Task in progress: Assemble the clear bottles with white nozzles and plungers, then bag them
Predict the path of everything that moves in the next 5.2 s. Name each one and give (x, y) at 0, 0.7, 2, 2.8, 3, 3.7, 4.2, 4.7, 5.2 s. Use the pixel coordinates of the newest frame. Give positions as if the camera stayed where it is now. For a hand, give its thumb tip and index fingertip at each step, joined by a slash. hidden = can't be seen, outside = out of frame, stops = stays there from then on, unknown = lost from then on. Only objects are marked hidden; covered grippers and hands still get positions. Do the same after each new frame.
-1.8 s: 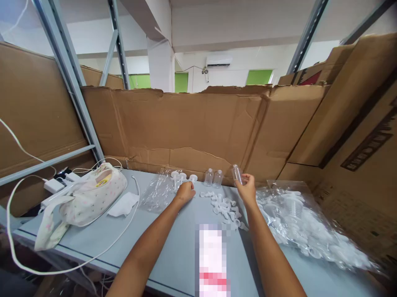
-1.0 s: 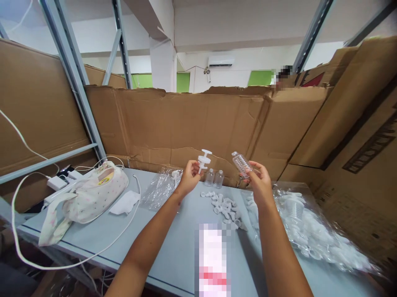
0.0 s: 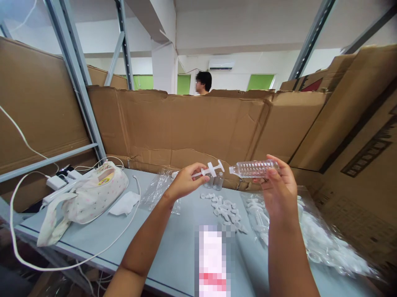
clear ribbed bottle: (254, 169) (251, 172) (243, 174) (244, 180) (243, 179) (244, 184) (247, 184) (246, 185) (244, 187)
white plunger with cap: (209, 171) (197, 191) hidden hidden hidden hidden hidden hidden hidden
white pointed nozzle: hidden hidden (214, 176) (214, 179) (213, 176) (215, 184) stops
left hand: (208, 177)/(208, 171) (197, 199)/(194, 194) (219, 183)/(218, 177) (221, 180)/(212, 189) (224, 183)/(215, 178) (224, 194)/(217, 185) (223, 189)/(208, 191) (223, 187)/(210, 188) (219, 187)/(217, 179)
right hand: (268, 168)/(268, 157) (264, 168)/(264, 159) (254, 174)/(255, 162) (253, 190)/(262, 177) (251, 188)/(257, 173) (263, 182)/(248, 179) (253, 193)/(255, 173) (253, 195)/(255, 173) (255, 189)/(247, 181)

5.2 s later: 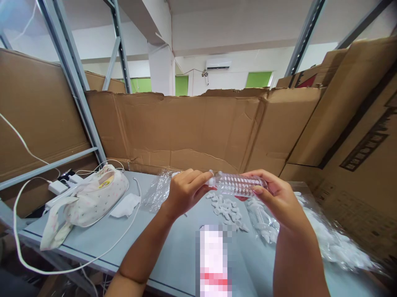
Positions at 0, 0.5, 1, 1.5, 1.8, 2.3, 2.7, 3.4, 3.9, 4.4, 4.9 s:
clear ribbed bottle: (240, 185) (235, 189) (232, 190) (233, 182) (235, 180) (232, 183) (237, 195) (245, 202) (234, 186) (233, 194) (235, 190)
white pointed nozzle: (212, 181) (212, 191) (213, 200) (211, 191) (210, 187) (212, 192) (214, 201) (219, 206) (218, 193) (217, 199) (218, 197)
left hand: (216, 186)/(213, 178) (215, 191)/(213, 196) (219, 209)/(215, 212) (216, 195)/(213, 202) (216, 191)/(211, 195) (217, 197)/(210, 202) (220, 206)/(213, 212) (226, 211)/(217, 217) (223, 200)/(217, 199) (223, 207)/(217, 210) (225, 203)/(221, 203)
right hand: (250, 187)/(243, 180) (242, 184)/(239, 182) (231, 183)/(230, 179) (243, 189)/(240, 165) (238, 184)/(243, 167) (235, 181)/(237, 171) (256, 198)/(239, 182) (270, 215)/(249, 186) (241, 175)/(241, 182) (243, 177)/(238, 184) (249, 183)/(235, 176)

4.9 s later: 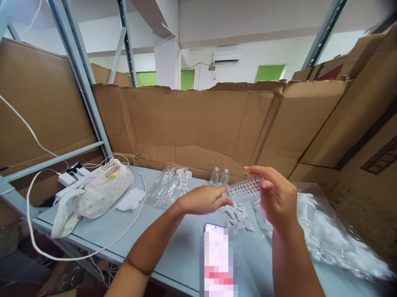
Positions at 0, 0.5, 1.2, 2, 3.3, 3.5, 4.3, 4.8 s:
clear ribbed bottle: (246, 189) (250, 193) (267, 163) (276, 163) (245, 172) (245, 178) (246, 183) (246, 184)
white plunger with cap: hidden hidden hidden (195, 198) (215, 179) (216, 178) (219, 180) (220, 180)
white pointed nozzle: (226, 195) (232, 197) (241, 182) hidden (272, 183) (274, 185) (274, 187) (275, 190)
left hand: (233, 202)/(228, 201) (237, 204)/(231, 204) (231, 181)/(235, 184) (210, 182)/(211, 174) (211, 182)/(222, 177) (213, 181)/(224, 174) (214, 183)/(223, 175) (216, 182)/(225, 174)
right hand: (263, 182)/(246, 175) (270, 177)/(254, 183) (248, 175)/(247, 163) (259, 172)/(262, 161) (248, 182)/(256, 172) (252, 188)/(255, 175) (253, 192)/(253, 175) (253, 188)/(251, 182)

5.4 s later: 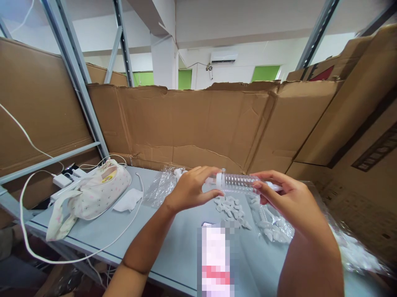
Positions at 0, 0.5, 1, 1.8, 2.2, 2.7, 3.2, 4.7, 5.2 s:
clear ribbed bottle: (240, 181) (241, 173) (233, 173) (237, 175) (240, 179) (238, 175) (177, 155) (194, 161) (195, 161)
white plunger with cap: (216, 181) (213, 175) (209, 174) (216, 175) (212, 184) (214, 186) (211, 172) (213, 171) (219, 174)
white pointed nozzle: (272, 186) (273, 168) (262, 173) (265, 173) (273, 173) (264, 162) (155, 146) (171, 150) (174, 150)
left hand: (223, 194)/(221, 175) (226, 189)/(218, 169) (216, 183)/(214, 170) (217, 182)/(222, 174) (229, 201)/(229, 172) (233, 194)/(230, 179) (197, 161)/(192, 154) (205, 164)/(211, 160) (204, 164)/(211, 162)
right hand: (251, 183)/(251, 180) (255, 177)/(248, 160) (242, 172)/(243, 168) (246, 168)/(249, 174) (240, 186)/(238, 166) (239, 173)/(237, 161) (225, 175)/(219, 165) (227, 178)/(219, 162) (226, 185)/(220, 167)

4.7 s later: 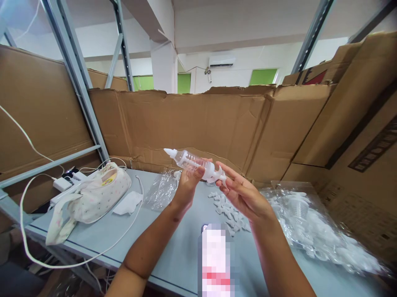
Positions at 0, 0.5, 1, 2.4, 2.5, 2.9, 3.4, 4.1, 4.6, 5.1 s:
clear ribbed bottle: (192, 163) (194, 164) (209, 168) (227, 152) (221, 152) (245, 148) (273, 147) (283, 152) (260, 157) (259, 158)
white plunger with cap: (212, 173) (218, 176) (232, 183) (233, 174) (229, 177) (241, 170) (262, 165) (274, 165) (262, 167) (257, 167)
white pointed nozzle: (171, 153) (173, 153) (194, 156) (224, 135) (214, 133) (249, 135) hidden hidden hidden hidden
clear plastic bag: (161, 191) (161, 191) (161, 191) (187, 154) (190, 154) (216, 159) (234, 155) (236, 158) (225, 160) (224, 166)
left hand: (204, 166)/(209, 162) (202, 166)/(210, 164) (211, 170)/(224, 178) (176, 154)/(176, 144) (182, 155)/(183, 149) (204, 172)/(206, 166) (208, 180)/(210, 175) (210, 181)/(209, 180) (216, 185)/(217, 188) (209, 177)/(218, 163)
right hand: (225, 179)/(217, 164) (224, 186)/(219, 169) (243, 195)/(228, 183) (226, 183)/(223, 175) (224, 188)/(219, 178) (229, 177)/(231, 166) (246, 171)/(254, 162) (261, 164)/(270, 160) (257, 165)/(261, 162) (251, 165)/(256, 161)

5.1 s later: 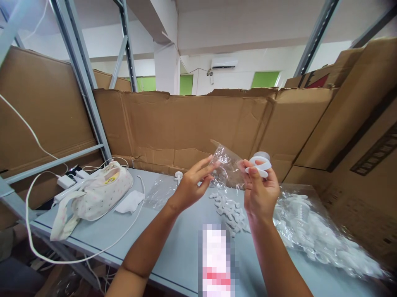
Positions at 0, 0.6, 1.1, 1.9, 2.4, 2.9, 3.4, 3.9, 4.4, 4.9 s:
clear ribbed bottle: (261, 159) (254, 153) (217, 190) (222, 173) (225, 169) (218, 174) (222, 189) (216, 207) (210, 200) (206, 182)
white plunger with cap: (259, 168) (247, 168) (238, 229) (230, 192) (238, 182) (242, 185) (247, 189) (237, 209) (232, 199) (220, 169)
white pointed nozzle: hidden (262, 142) (204, 167) (213, 154) (215, 156) hidden hidden hidden hidden hidden
clear plastic bag: (226, 167) (214, 170) (213, 168) (220, 170) (223, 169) (214, 173) (242, 189) (243, 205) (238, 189) (220, 160)
left hand: (211, 177)/(220, 164) (197, 177)/(205, 156) (199, 176)/(199, 152) (209, 181)/(219, 158) (220, 194)/(227, 165) (235, 212)/(241, 175) (211, 179)/(215, 173) (218, 186)/(219, 190) (207, 174)/(208, 178) (193, 161)/(193, 162)
right hand: (253, 166)/(258, 162) (236, 172)/(239, 165) (238, 240)/(218, 227) (234, 208)/(219, 193) (242, 194)/(237, 182) (239, 190)/(232, 184) (262, 192)/(259, 183) (252, 208)/(243, 199) (297, 188)/(269, 179) (210, 192)/(208, 173)

